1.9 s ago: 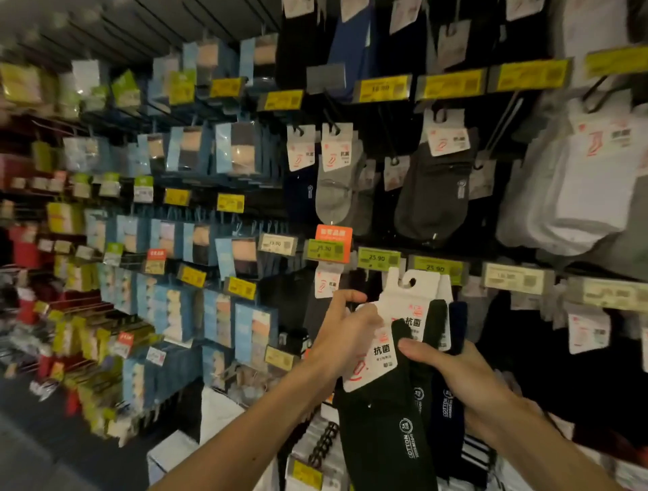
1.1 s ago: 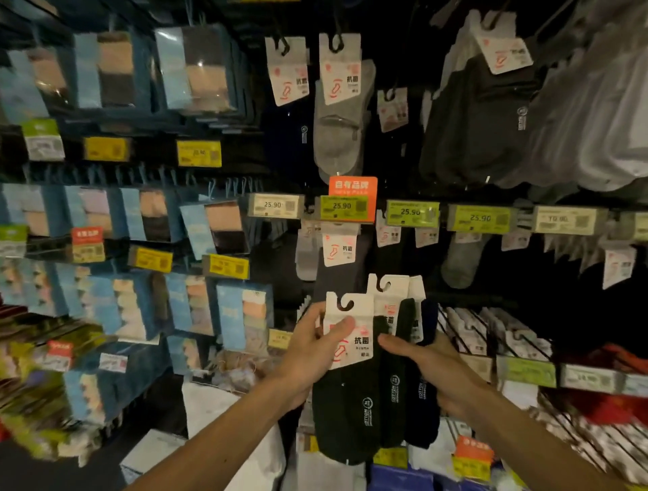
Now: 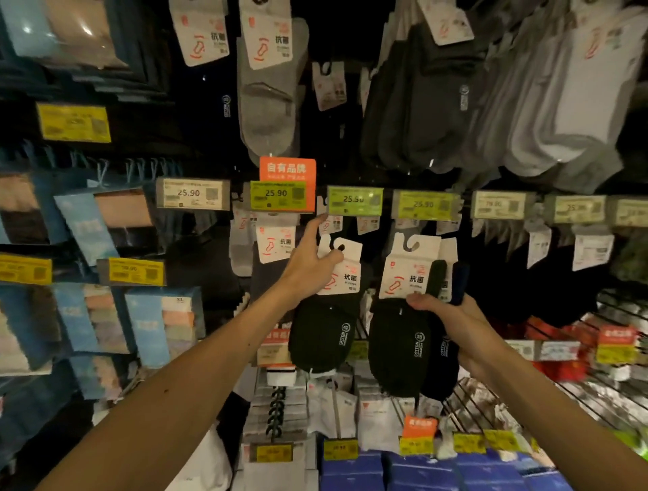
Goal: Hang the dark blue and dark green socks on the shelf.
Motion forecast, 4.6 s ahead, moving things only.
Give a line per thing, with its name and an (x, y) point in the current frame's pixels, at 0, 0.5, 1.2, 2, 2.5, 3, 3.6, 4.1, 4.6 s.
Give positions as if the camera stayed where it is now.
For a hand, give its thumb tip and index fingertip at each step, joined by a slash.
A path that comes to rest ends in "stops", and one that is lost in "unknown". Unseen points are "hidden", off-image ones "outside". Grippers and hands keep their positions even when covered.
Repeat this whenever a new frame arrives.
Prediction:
dark green socks with white card: (326, 309) (357, 259) (355, 266) (365, 252) (365, 252) (365, 252) hidden hidden hidden
dark green socks with white card: (403, 319) (415, 309) (413, 306) (391, 322) (357, 331) (313, 320) (334, 276) (333, 277) (334, 265)
dark blue socks with white card: (446, 334) (464, 317) (462, 315) (442, 322) (409, 330) (428, 318) (434, 310) (430, 309) (431, 315)
flip-up holder with green price tag: (355, 200) (356, 177) (353, 176) (355, 199) (355, 199) (355, 199) (354, 179) (346, 176) (342, 177)
left hand: (340, 253)/(330, 214) (346, 218)/(340, 175) (340, 220)/(327, 169) (358, 269)/(358, 263) (373, 281)/(359, 284) (327, 262)/(310, 238) (349, 219)/(341, 176) (350, 222)/(328, 169) (353, 226)/(329, 175)
right hand: (406, 301)/(409, 282) (426, 294)/(420, 273) (424, 290)/(419, 268) (403, 304)/(399, 278) (370, 306)/(364, 282) (420, 284)/(404, 280) (423, 280)/(411, 276) (419, 282)/(408, 277) (420, 285)/(407, 277)

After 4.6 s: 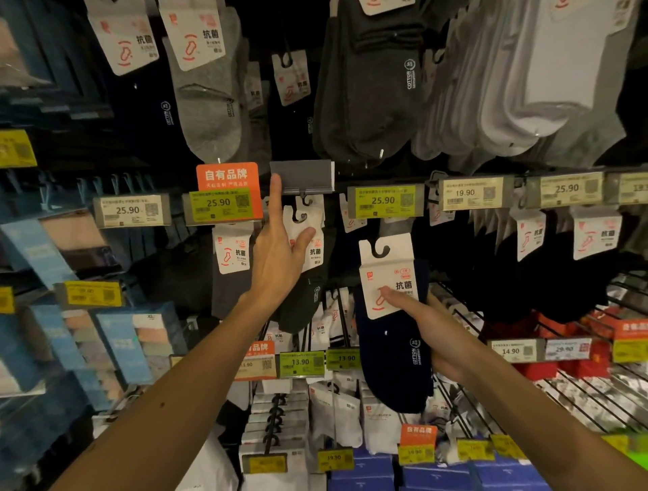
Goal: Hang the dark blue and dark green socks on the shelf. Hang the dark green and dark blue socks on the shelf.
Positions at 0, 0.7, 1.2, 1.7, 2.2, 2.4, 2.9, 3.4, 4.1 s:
dark blue socks with white card: (396, 324) (430, 449) outside outside outside outside outside outside outside
flip-up holder with green price tag: (303, 176) (305, 205) (305, 205) (305, 205) hidden hidden hidden hidden hidden
left hand: (311, 229)/(273, 178) (432, 385)/(436, 365) outside outside outside outside outside outside outside
right hand: (380, 291)/(371, 282) (425, 413)/(419, 387) outside outside outside outside outside outside outside

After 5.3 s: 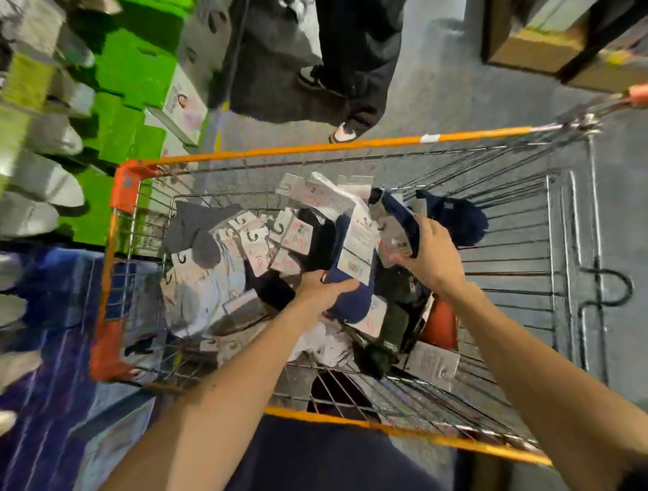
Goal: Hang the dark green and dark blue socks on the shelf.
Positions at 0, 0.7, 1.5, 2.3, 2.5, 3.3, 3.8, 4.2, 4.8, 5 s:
long dark green socks with white card: (380, 329) (332, 321) (327, 316) (287, 337) (217, 360) hidden hidden outside outside outside
dark blue socks with barcode card: (353, 263) (295, 255) (290, 248) (239, 261) (130, 284) hidden hidden hidden outside (233, 481)
dark blue socks with white card: (403, 225) (404, 248) (386, 261) (374, 278) (322, 280) hidden hidden outside outside (252, 475)
left hand: (356, 285)/(341, 280) (288, 276)/(266, 263) (278, 263)/(269, 262) (218, 288)/(216, 275) (97, 329)/(114, 305) unknown
right hand: (390, 258)/(419, 216) (371, 229)/(409, 233) (363, 255)/(390, 240) (370, 274)/(362, 262) (314, 268)/(309, 250) unknown

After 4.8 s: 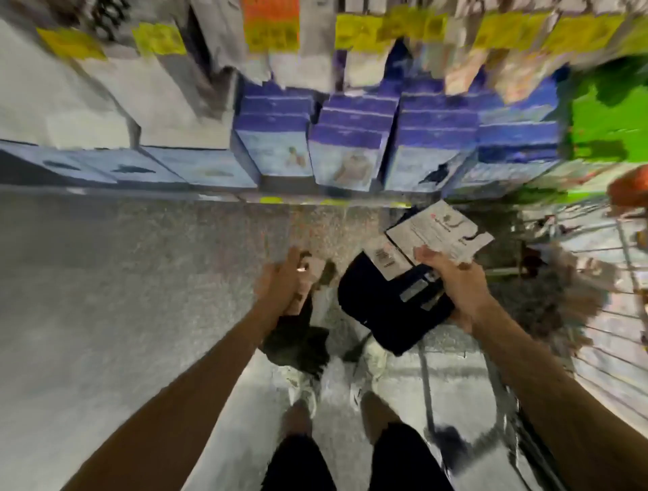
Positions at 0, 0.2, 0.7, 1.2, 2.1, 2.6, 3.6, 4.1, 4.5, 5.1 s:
long dark green socks with white card: (298, 319) (284, 334) (280, 299) (275, 313) hidden hidden hidden hidden hidden hidden
long dark green socks with white card: (324, 271) (324, 271) (308, 274) (289, 284) hidden hidden hidden hidden hidden hidden
dark blue socks with barcode card: (397, 265) (372, 296) (355, 295) (350, 299) hidden hidden hidden hidden hidden hidden
dark blue socks with white card: (420, 299) (385, 317) (366, 310) (364, 318) hidden hidden hidden hidden hidden hidden
left hand: (293, 250)/(301, 279) (290, 286)/(291, 297) (303, 280)/(290, 271) (292, 282)/(287, 283) unknown
right hand: (416, 249)/(421, 254) (376, 290)/(381, 290) (358, 294)/(361, 287) (354, 299)/(357, 291) unknown

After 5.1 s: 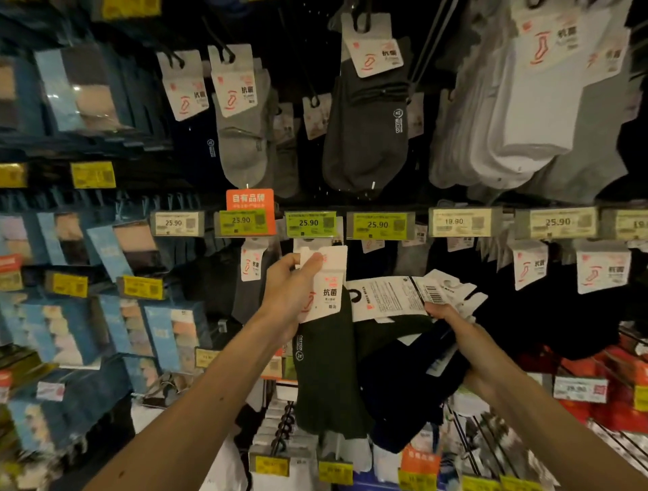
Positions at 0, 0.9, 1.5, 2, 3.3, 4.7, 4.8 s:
long dark green socks with white card: (327, 342) (306, 296) (308, 300) (320, 307) stops
long dark green socks with white card: (390, 319) (386, 312) (389, 313) (390, 321) (342, 314) (373, 424) (364, 404)
dark blue socks with barcode card: (415, 364) (416, 360) (419, 361) (418, 369) (459, 358) (428, 351) (425, 351)
dark blue socks with white card: (448, 356) (454, 351) (456, 353) (456, 362) (502, 371) (473, 358) (471, 355)
flip-up holder with green price tag: (311, 224) (307, 204) (309, 200) (311, 224) stops
left hand: (319, 257)/(322, 263) (294, 231)/(285, 203) (300, 238)/(282, 199) (344, 290)/(326, 261) (323, 280)/(306, 261) (397, 321)/(401, 321) (375, 313)/(390, 321)
right hand: (420, 308)/(415, 305) (433, 302)/(424, 306) (437, 306)/(426, 309) (436, 311)/(425, 313) (472, 318)/(469, 309) (434, 312)/(430, 298) (434, 309)/(430, 298)

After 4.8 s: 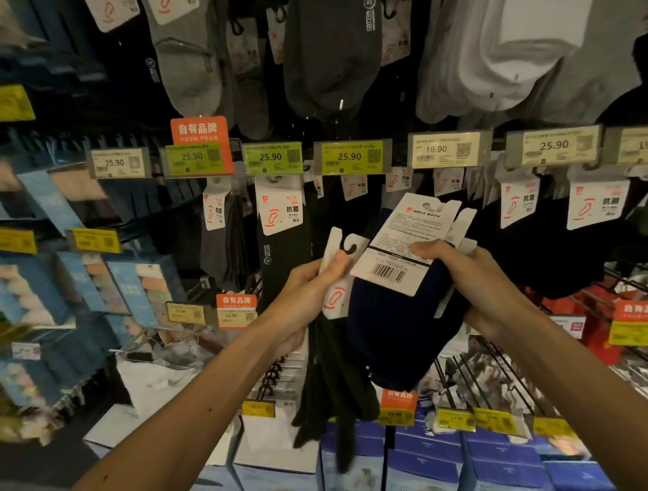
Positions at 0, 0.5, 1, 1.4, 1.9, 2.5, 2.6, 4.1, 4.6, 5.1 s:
long dark green socks with white card: (334, 349) (286, 301) (287, 280) (284, 253) stops
dark blue socks with barcode card: (399, 294) (395, 286) (386, 279) (381, 281) (375, 284) (381, 300) (383, 302) (396, 307) (442, 368) (618, 336)
dark blue socks with white card: (448, 296) (438, 290) (431, 283) (426, 284) (419, 287) (424, 304) (426, 307) (437, 317) (489, 379) outside
dark blue socks with white card: hidden hidden hidden hidden hidden hidden hidden (328, 304) (366, 351) (494, 318)
flip-up holder with green price tag: (272, 158) (272, 158) (272, 158) (270, 130) (270, 129) (270, 151) (272, 158) stops
left hand: (343, 255)/(363, 264) (276, 229)/(277, 223) (259, 198)/(253, 173) (260, 172)/(239, 134) (272, 178)/(238, 134) (274, 207)/(236, 152) (275, 228)/(251, 180) (313, 275)/(330, 268) (375, 315)/(377, 297) (508, 260)/(523, 247)
right hand: (410, 248)/(406, 237) (401, 247)/(397, 234) (393, 243)/(390, 230) (389, 246)/(386, 232) (382, 250)/(379, 235) (385, 264)/(383, 250) (388, 267)/(386, 252) (406, 261)/(398, 254) (458, 319)/(443, 314) (640, 278)/(625, 271)

